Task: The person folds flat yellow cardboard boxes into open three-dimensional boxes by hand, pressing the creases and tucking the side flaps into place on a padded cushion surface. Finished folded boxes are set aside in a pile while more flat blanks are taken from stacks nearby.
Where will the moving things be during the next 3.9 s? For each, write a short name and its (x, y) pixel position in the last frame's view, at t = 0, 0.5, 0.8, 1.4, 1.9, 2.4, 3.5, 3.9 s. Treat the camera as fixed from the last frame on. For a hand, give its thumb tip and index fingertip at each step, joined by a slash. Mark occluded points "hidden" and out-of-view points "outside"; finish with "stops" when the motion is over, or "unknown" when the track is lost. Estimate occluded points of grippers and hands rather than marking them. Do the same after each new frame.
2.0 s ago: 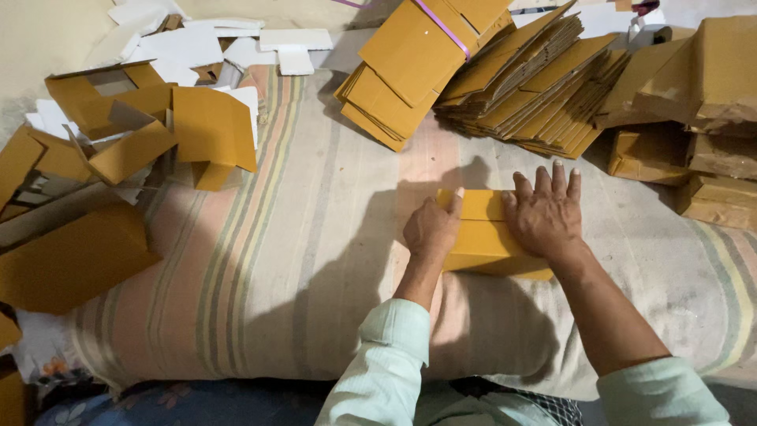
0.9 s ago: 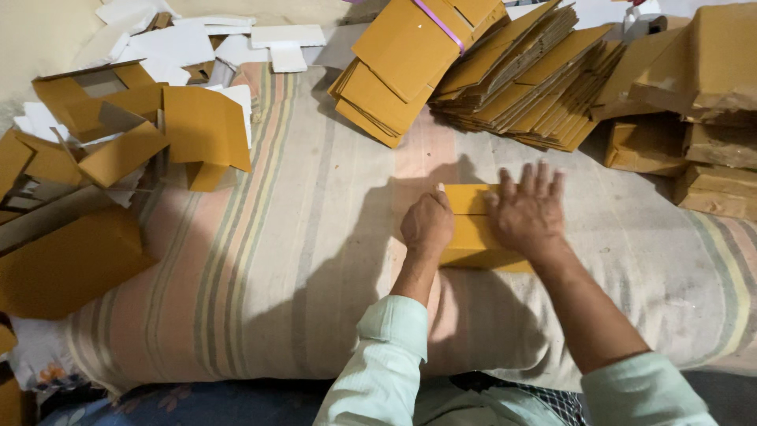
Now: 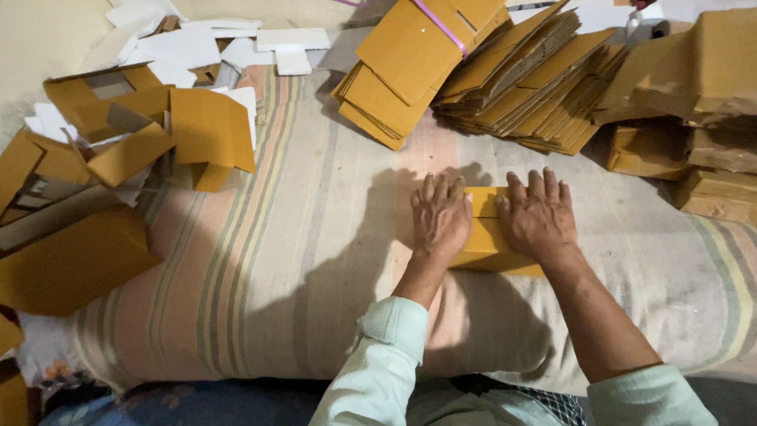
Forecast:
left hand: (470, 196)/(456, 176) (517, 199)/(506, 189) (477, 189)/(465, 186) (513, 190)/(499, 192) (484, 186)/(472, 192) (500, 183)/(487, 193) (514, 288)/(512, 216) (479, 270)/(453, 204)
right hand: (503, 199)/(515, 173) (525, 200)/(539, 183) (530, 205)/(550, 179) (535, 205)/(556, 190) (536, 203)/(551, 192) (536, 203)/(548, 204) (529, 208)/(555, 197) (531, 205)/(555, 192)

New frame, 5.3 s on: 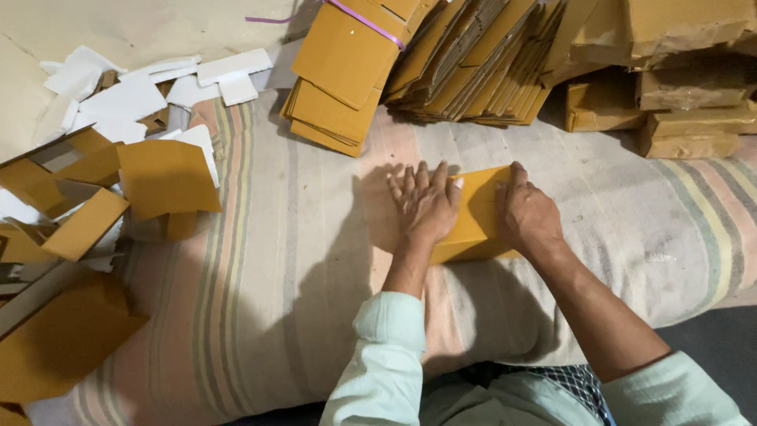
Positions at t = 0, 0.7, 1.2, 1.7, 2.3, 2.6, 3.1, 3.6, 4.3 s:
left hand: (456, 179)/(441, 160) (477, 176)/(456, 157) (488, 166)/(474, 158) (435, 177)/(421, 162) (508, 175)/(490, 153) (460, 181)/(448, 161) (504, 180)/(499, 153) (437, 186)/(423, 172) (418, 186)/(411, 186)
right hand: (502, 187)/(522, 166) (505, 185)/(525, 164) (510, 186)/(521, 172) (510, 188)/(520, 176) (501, 203)/(513, 183) (511, 192)/(520, 179) (501, 208)/(512, 189) (504, 191)/(523, 173) (443, 181)/(452, 186)

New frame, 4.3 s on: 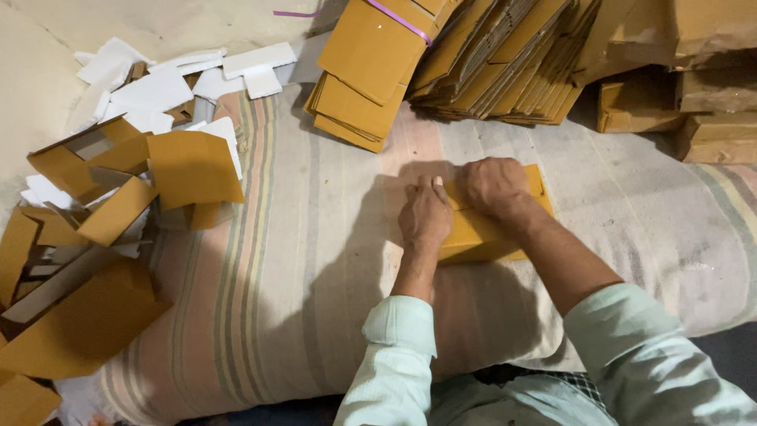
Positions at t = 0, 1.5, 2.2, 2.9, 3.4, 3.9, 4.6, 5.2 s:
left hand: (439, 184)/(431, 183) (436, 177)/(430, 182) (438, 185)/(435, 177) (439, 182)/(437, 176) (485, 217)/(468, 179) (467, 247)/(454, 192) (480, 223)/(480, 184) (470, 187)/(441, 186)
right hand: (464, 179)/(473, 185) (477, 173)/(496, 167) (487, 213)/(504, 172) (507, 225)/(503, 183) (467, 255)/(489, 172) (506, 248)/(525, 176) (486, 237)/(492, 186) (475, 192)/(509, 180)

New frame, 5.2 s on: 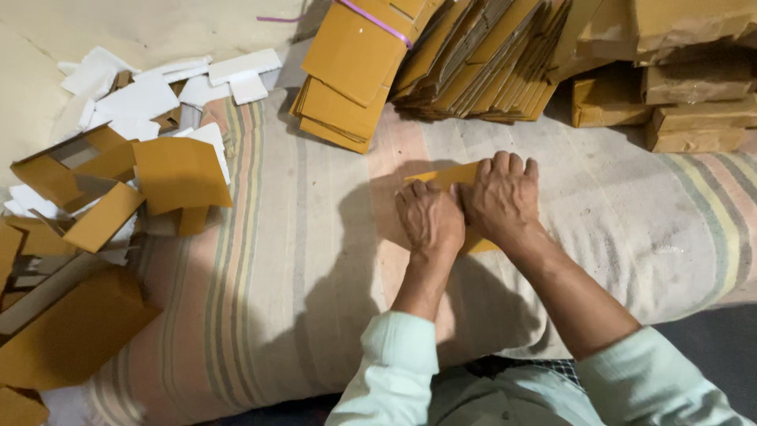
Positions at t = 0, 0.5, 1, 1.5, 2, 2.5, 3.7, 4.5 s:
left hand: (454, 184)/(427, 184) (451, 176)/(428, 171) (450, 182)/(425, 180) (440, 179)/(426, 178) (449, 181)/(424, 181) (439, 181)/(425, 179) (450, 189)/(421, 180) (450, 181)/(418, 178)
right hand: (460, 189)/(492, 176) (494, 174)/(502, 163) (477, 180)/(506, 166) (483, 169)/(506, 168) (468, 177)/(507, 167) (484, 171)/(509, 169) (476, 181)/(511, 175) (473, 182)/(508, 173)

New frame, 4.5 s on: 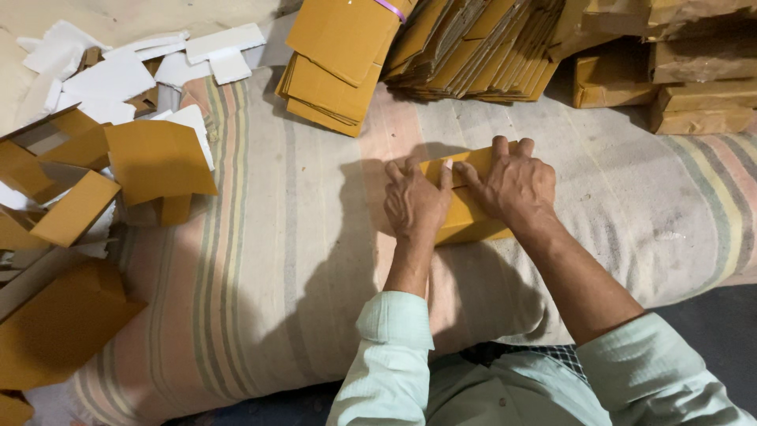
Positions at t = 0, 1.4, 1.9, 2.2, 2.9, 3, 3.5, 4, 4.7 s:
left hand: (445, 166)/(413, 162) (440, 168)/(417, 156) (443, 166)/(412, 157) (436, 165)/(414, 160) (441, 157)/(409, 160) (444, 156)/(410, 163) (433, 154)/(409, 158) (433, 178)/(396, 161) (442, 181)/(398, 162)
right hand: (469, 166)/(505, 157) (493, 155)/(508, 131) (476, 158)/(512, 152) (484, 159)/(496, 155) (466, 148)/(511, 148) (476, 148)/(510, 156) (464, 168)/(497, 131) (483, 171)/(504, 141) (467, 182)/(506, 144)

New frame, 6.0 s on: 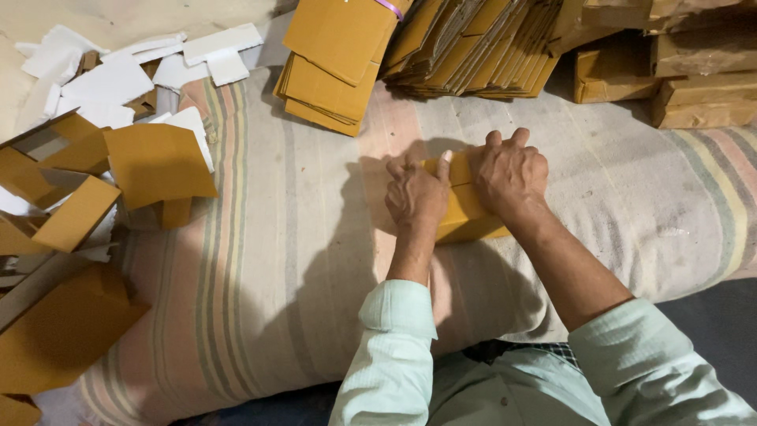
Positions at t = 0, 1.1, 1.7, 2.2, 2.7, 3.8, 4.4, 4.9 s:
small yellow cardboard box: (465, 194) (465, 187) (476, 177) (468, 190) (464, 189) stops
left hand: (440, 156)/(409, 159) (441, 183)/(426, 178) (396, 189)/(413, 182) (406, 194)/(408, 168) (411, 214)/(399, 182) (417, 214)/(425, 199) (430, 224)/(422, 197) (430, 206)/(422, 198)
right hand: (485, 154)/(502, 148) (487, 162)/(513, 148) (535, 179)/(548, 139) (515, 188)/(504, 171) (538, 192)/(520, 153) (506, 180)/(508, 162) (525, 205)/(497, 188) (508, 189)/(508, 193)

